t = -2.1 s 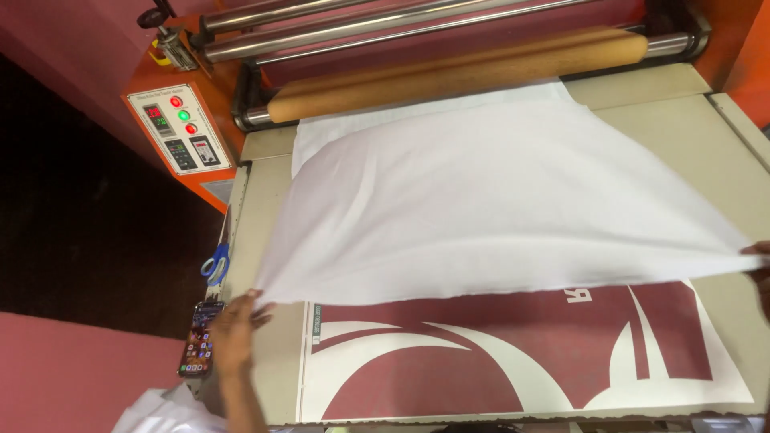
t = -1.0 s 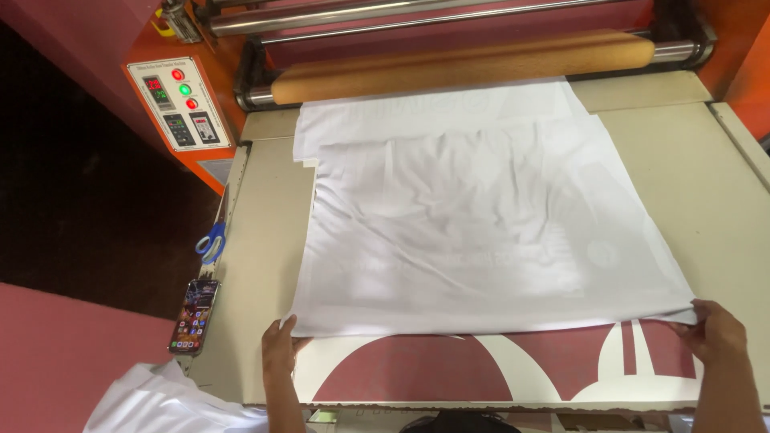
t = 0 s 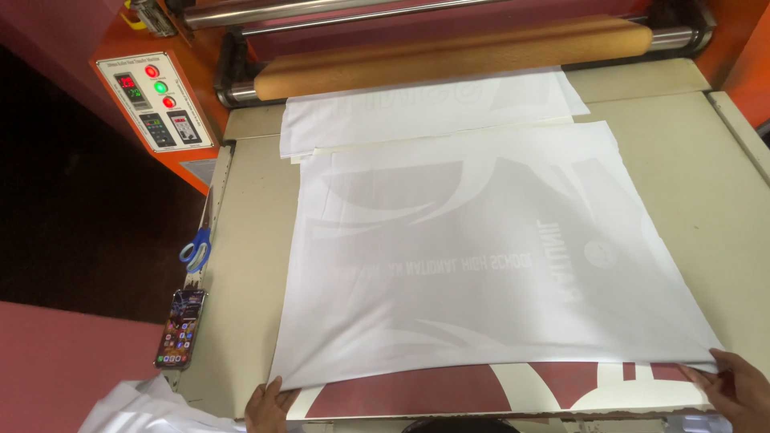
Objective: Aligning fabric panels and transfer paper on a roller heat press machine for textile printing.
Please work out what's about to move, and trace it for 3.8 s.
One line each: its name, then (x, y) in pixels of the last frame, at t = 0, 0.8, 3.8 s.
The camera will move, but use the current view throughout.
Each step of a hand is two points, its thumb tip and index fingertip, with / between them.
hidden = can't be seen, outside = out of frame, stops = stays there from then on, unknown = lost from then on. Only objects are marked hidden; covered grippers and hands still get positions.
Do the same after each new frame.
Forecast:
white fabric panel: (475, 247) (472, 258) (472, 277)
left hand: (277, 379)/(270, 389) (270, 399)/(264, 398) (248, 432)/(242, 416)
right hand: (712, 349)/(707, 353) (688, 393)/(723, 366) (728, 385)/(734, 399)

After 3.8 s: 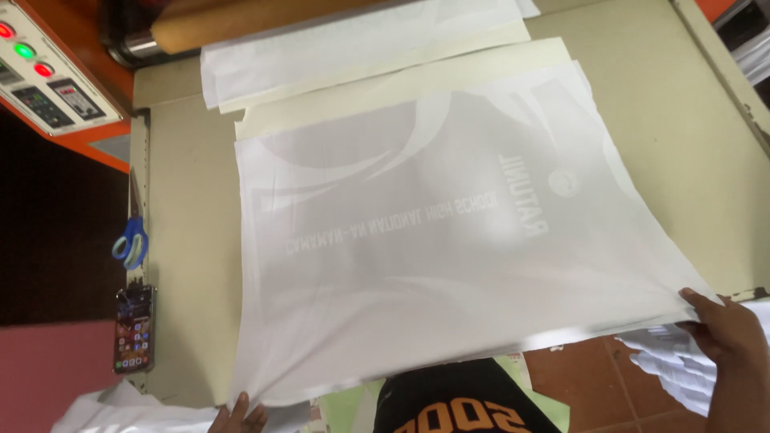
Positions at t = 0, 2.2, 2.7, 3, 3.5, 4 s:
left hand: (238, 409)/(229, 395) (251, 347)/(250, 332) (213, 352)/(216, 345) (208, 350)/(207, 352) stops

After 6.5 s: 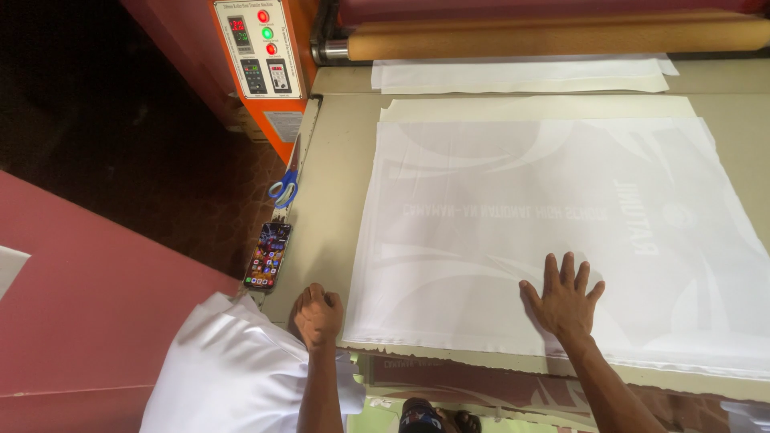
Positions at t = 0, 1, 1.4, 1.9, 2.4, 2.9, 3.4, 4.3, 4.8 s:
right hand: (522, 277)/(550, 257) (522, 276)/(550, 257) (522, 278)/(550, 257) (522, 283)/(550, 257) (524, 283)/(550, 260) (523, 279)/(550, 258) (525, 283)/(552, 256) (316, 238)/(319, 230) (283, 228)/(288, 226)

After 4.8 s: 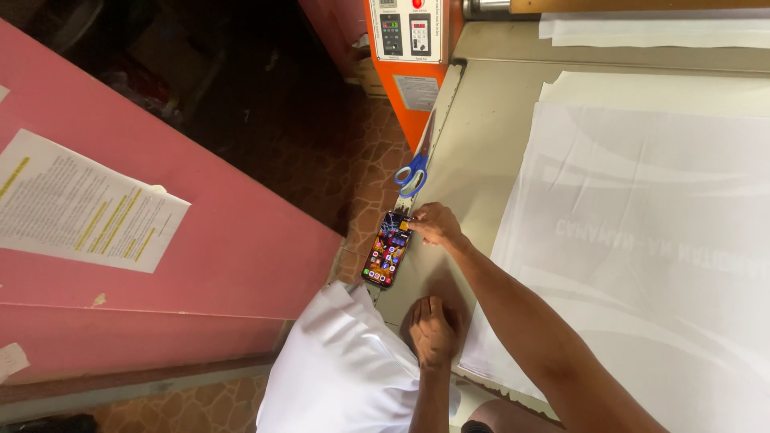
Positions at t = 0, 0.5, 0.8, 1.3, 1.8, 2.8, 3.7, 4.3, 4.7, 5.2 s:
right hand: (405, 224)/(409, 221) (404, 227)/(410, 223) (421, 224)/(422, 221) (725, 407)/(751, 386) outside outside outside stops

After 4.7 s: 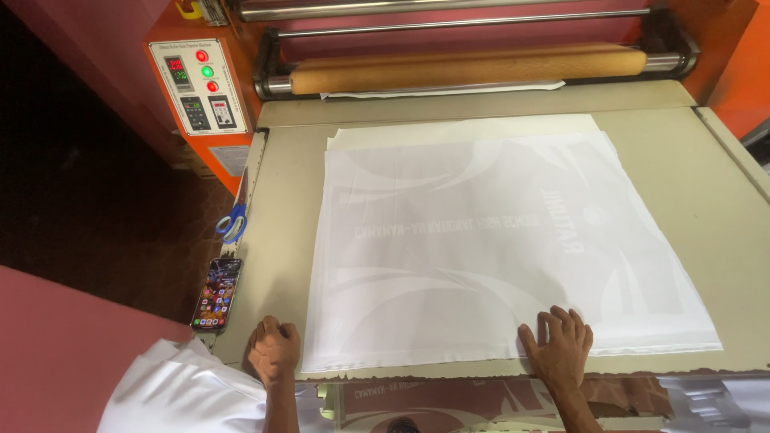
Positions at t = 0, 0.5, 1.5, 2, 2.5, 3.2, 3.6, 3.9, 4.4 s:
white fabric panel: (491, 235) (491, 235) (491, 235) (487, 234) (474, 208) (454, 178) stops
maroon printed transfer paper: (491, 225) (491, 225) (491, 225) (485, 224) (471, 200) (452, 171) stops
right hand: (523, 330)/(539, 319) (522, 330)/(539, 319) (522, 330)/(540, 319) (503, 334)/(524, 299) (481, 297)/(502, 267) (456, 250)/(479, 230) (453, 247)/(478, 227) (457, 251)/(476, 228) (458, 252)/(476, 228)

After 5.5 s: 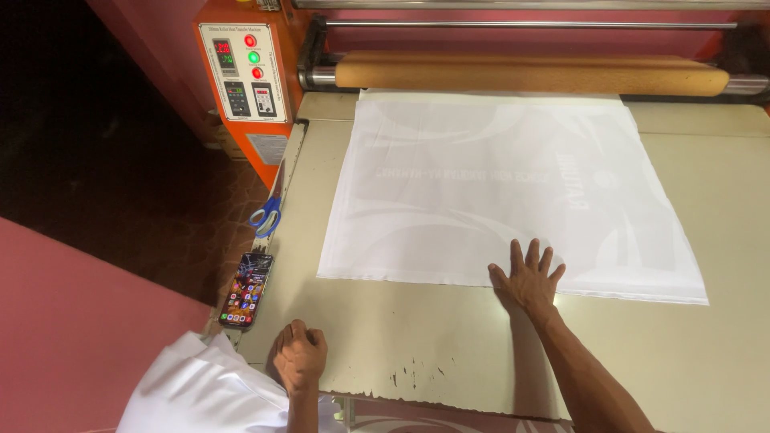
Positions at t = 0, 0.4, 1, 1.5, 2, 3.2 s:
right hand: (493, 266)/(515, 243) (491, 264)/(514, 241) (493, 368)/(511, 336) (495, 309)/(519, 278) (489, 294)/(509, 266) (503, 346)/(524, 310)

